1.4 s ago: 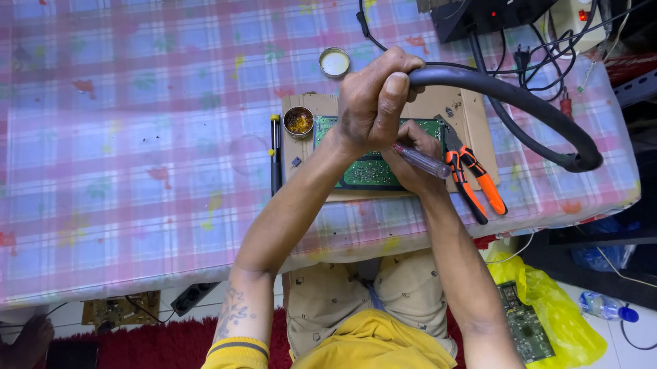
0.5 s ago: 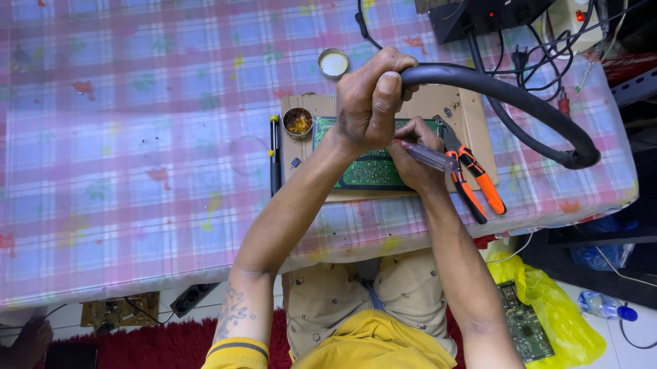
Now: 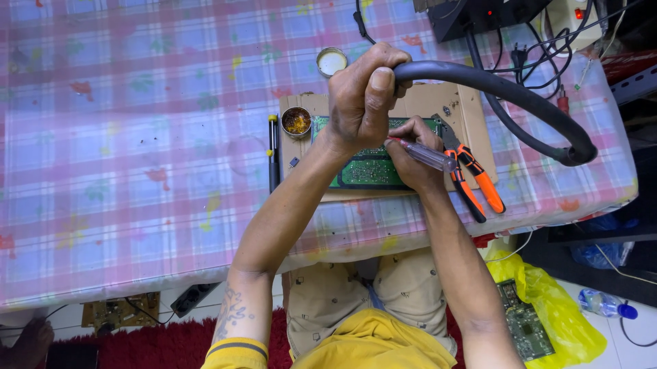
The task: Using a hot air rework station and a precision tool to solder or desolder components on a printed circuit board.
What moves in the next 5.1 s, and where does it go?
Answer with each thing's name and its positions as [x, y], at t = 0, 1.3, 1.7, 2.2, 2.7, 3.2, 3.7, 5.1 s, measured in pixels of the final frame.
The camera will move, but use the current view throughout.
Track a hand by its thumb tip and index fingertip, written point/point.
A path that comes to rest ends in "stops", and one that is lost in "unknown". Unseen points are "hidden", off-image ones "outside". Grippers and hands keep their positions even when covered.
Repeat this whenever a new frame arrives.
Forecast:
black hot air gun with hose: [400, 74] [408, 71] [409, 78] [407, 75] [409, 77] [412, 81] [418, 87] [418, 86]
left hand: [382, 76]/[412, 69] [389, 72]/[415, 62] [391, 78]/[420, 74] [390, 76]/[417, 67] [392, 76]/[419, 71] [395, 80]/[422, 74] [401, 85]/[425, 82] [402, 85]/[426, 81]

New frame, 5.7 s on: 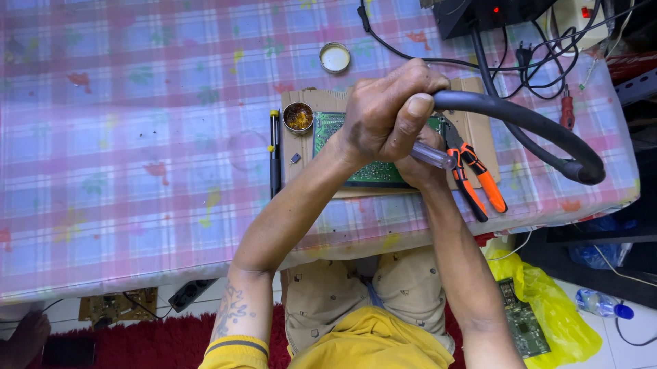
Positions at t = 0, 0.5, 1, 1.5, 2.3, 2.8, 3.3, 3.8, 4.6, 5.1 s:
black hot air gun with hose: [438, 100] [438, 99] [442, 101] [439, 99] [431, 84] stops
left hand: [421, 100]/[444, 86] [420, 97]/[444, 86] [426, 102]/[446, 85] [423, 99]/[444, 86] [414, 88]/[436, 72] [411, 86]/[432, 78] [412, 83]/[434, 76] [414, 87]/[435, 71] stops
right hand: [390, 124]/[391, 132] [391, 123]/[394, 139] [388, 128]/[395, 138] [391, 126]/[395, 138] [381, 133]/[396, 139] [383, 134]/[398, 140] [378, 136]/[393, 139] [391, 130]/[404, 142] [390, 129]/[403, 139] [389, 128]/[400, 136]

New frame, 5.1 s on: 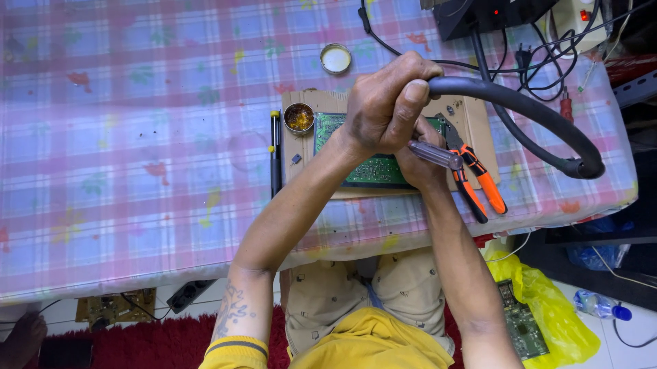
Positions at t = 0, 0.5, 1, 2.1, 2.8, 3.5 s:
left hand: [417, 90]/[439, 73] [414, 85]/[438, 76] [421, 94]/[441, 78] [417, 87]/[439, 73] [422, 91]/[443, 76] [410, 78]/[435, 74]

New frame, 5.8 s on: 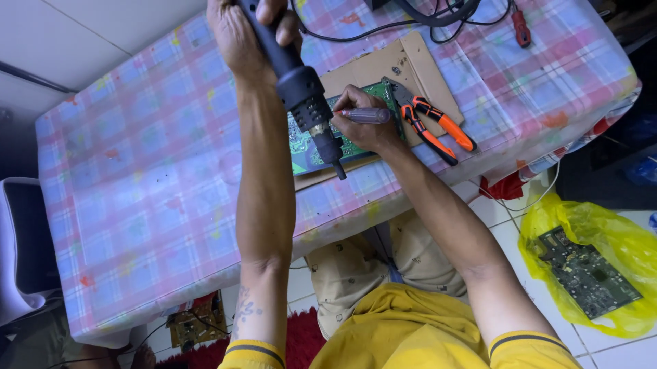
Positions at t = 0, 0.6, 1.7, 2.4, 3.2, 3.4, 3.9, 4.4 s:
black hot air gun with hose: [296, 82] [268, 79] [240, 71] [226, 65] [250, 49] [241, 48] [251, 51] [258, 51]
screwdriver with clear and red handle: [354, 115] [345, 114] [323, 144] [279, 135] stops
left hand: outside [240, 26]/[277, 37] [213, 61]/[261, 51] [192, 72]/[247, 51] [229, 53]/[264, 48] [219, 52]/[259, 56] [230, 54]/[270, 55] [236, 55]/[274, 53]
right hand: [335, 116]/[339, 114] [330, 115]/[332, 113] [338, 129]/[317, 124] [269, 41]/[264, 26] [280, 98]/[285, 58] [292, 132]/[294, 98] [320, 132]/[323, 113] [322, 132]/[322, 114]

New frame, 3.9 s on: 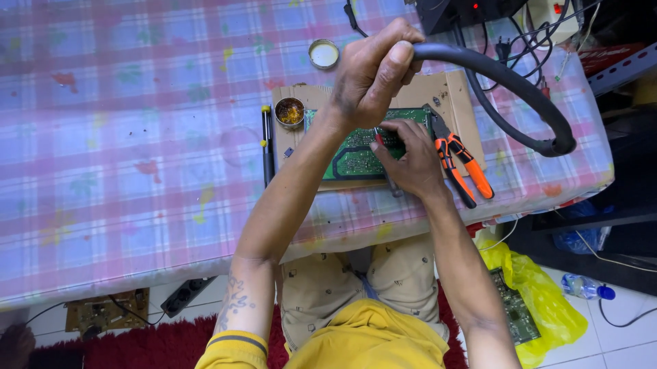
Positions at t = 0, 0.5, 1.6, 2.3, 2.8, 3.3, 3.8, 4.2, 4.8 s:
black hot air gun with hose: [418, 52] [422, 55] [416, 46] [428, 62] [445, 63] [426, 50] [416, 42] stops
screwdriver with clear and red handle: [380, 141] [380, 141] [380, 141] [380, 141] [380, 141] [380, 141] [401, 161] [391, 148] [439, 138]
left hand: [404, 49]/[424, 62] [406, 51]/[427, 62] [403, 41]/[421, 51] [416, 63]/[436, 59] [434, 74]/[457, 48] [412, 55]/[430, 60] [402, 46]/[423, 48] [401, 45]/[424, 46] [397, 45]/[421, 34]
right hand: [374, 145]/[381, 126] [375, 145]/[381, 126] [431, 121]/[445, 77] [467, 59]/[451, 48] [475, 50]/[457, 49] [387, 126]/[399, 117] [388, 137]/[380, 135] [400, 148]/[389, 133] [420, 140]/[422, 133]

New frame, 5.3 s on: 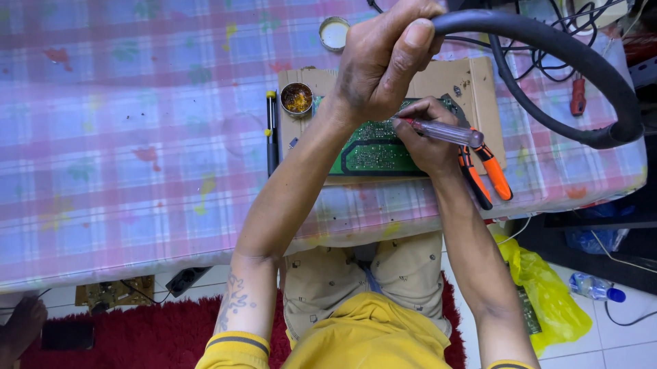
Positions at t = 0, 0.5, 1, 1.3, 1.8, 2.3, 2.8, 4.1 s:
black hot air gun with hose: [438, 26] [451, 36] [452, 39] [457, 38] [456, 38] [458, 39] [461, 45] [464, 49]
left hand: [419, 34]/[445, 32] [433, 40]/[457, 38] [434, 42]/[456, 34] [441, 40]/[459, 51] [444, 41]/[459, 49] [445, 43]/[459, 53] [447, 47]/[461, 57] [453, 49]/[465, 58]
right hand: [398, 119]/[402, 116] [388, 117]/[402, 123] stops

